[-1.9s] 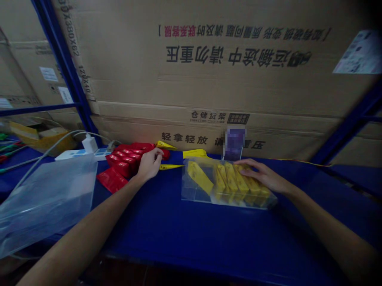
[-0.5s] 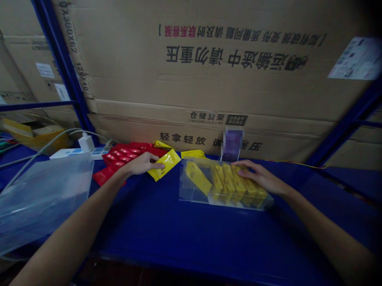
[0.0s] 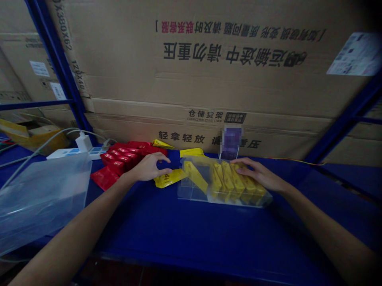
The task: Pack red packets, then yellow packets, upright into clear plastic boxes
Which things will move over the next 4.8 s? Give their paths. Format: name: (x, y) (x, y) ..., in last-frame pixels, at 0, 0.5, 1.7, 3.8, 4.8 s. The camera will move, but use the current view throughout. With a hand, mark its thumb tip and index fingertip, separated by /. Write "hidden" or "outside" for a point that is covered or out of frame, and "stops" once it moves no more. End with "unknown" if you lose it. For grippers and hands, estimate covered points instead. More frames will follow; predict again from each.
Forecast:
clear plastic box: (224, 183) (224, 183) (224, 182) (212, 186) (213, 188)
yellow packet: (169, 178) (177, 176) (187, 174) (192, 172) (190, 171)
left hand: (172, 172)/(171, 164) (171, 181)/(177, 176) (186, 185)/(188, 175) (193, 193)/(196, 170) (187, 178)/(190, 175)
right hand: (237, 170)/(230, 164) (237, 170)/(230, 164) (238, 170)/(231, 164) (228, 171)/(223, 169) (231, 171)/(224, 169)

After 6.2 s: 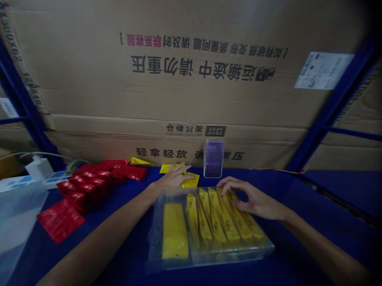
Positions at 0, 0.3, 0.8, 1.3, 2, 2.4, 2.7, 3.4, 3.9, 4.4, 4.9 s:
clear plastic box: (209, 226) (212, 229) (218, 227) (221, 228) stops
yellow packet: (175, 230) (175, 230) (175, 230) (175, 230) (180, 234) (177, 237) (179, 236) (176, 234) (179, 234) (187, 236) (191, 231)
yellow packet: (189, 180) (183, 181) (142, 207) (147, 231) (155, 226) (145, 227) (147, 224) (146, 219) (149, 226) (165, 225) (169, 219)
left hand: (195, 192)/(196, 177) (178, 196)/(185, 192) (133, 201)/(141, 203) (146, 224)/(156, 216) (150, 232)/(161, 216) (142, 230)/(153, 217) (142, 228)/(155, 214) (140, 228)/(155, 211) (142, 233)/(158, 216) (155, 258)/(162, 221) (163, 238)/(170, 207)

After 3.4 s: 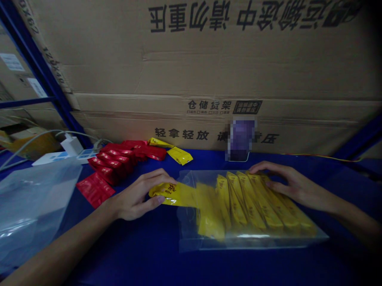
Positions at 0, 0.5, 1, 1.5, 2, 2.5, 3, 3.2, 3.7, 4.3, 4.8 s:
clear plastic box: (248, 210) (248, 211) (248, 211) (248, 211) (247, 210) (248, 210) (246, 208) (247, 207) (237, 205) (246, 202) (247, 202)
yellow packet: (210, 211) (212, 211) (216, 214) (221, 209) (217, 197) stops
yellow packet: (174, 194) (177, 200) (192, 201) (196, 196) (191, 196) (193, 210) (206, 205) (205, 193) stops
yellow packet: (180, 155) (180, 155) (180, 155) (180, 155) (180, 155) (180, 155) (180, 155) (180, 155) (181, 157) (154, 190) (173, 205)
red packet: (155, 153) (155, 153) (155, 153) (155, 153) (155, 153) (155, 153) (155, 153) (155, 153) (155, 153) (151, 161) (149, 164)
left hand: (167, 202)/(179, 187) (168, 206)/(182, 192) (180, 229)/(185, 197) (187, 212)/(192, 185) (182, 207)/(184, 184) (177, 203)/(188, 188) (198, 196)/(183, 163) (198, 201)/(188, 161) (181, 168)/(186, 158) (163, 168)/(165, 176) (177, 201)/(182, 192)
right hand: (262, 183)/(251, 175) (263, 184)/(251, 174) (262, 184)/(251, 174) (261, 182)/(250, 174) (262, 183)/(250, 174) (262, 182)/(250, 174) (259, 181)/(247, 173) (259, 182)/(248, 174) (253, 181)/(243, 172) (257, 179)/(248, 172) (258, 179)/(249, 171)

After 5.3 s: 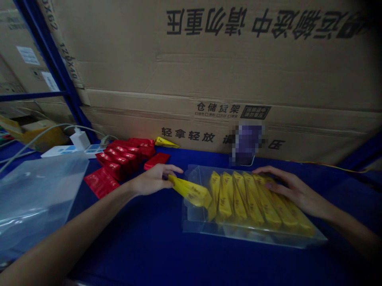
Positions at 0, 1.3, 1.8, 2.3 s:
yellow packet: (191, 191) (206, 200) stops
yellow packet: (167, 142) (176, 137) (171, 202) (191, 200)
left hand: (177, 189)/(184, 176) (170, 140)/(172, 136) (165, 192)/(170, 191) (181, 196)/(186, 165)

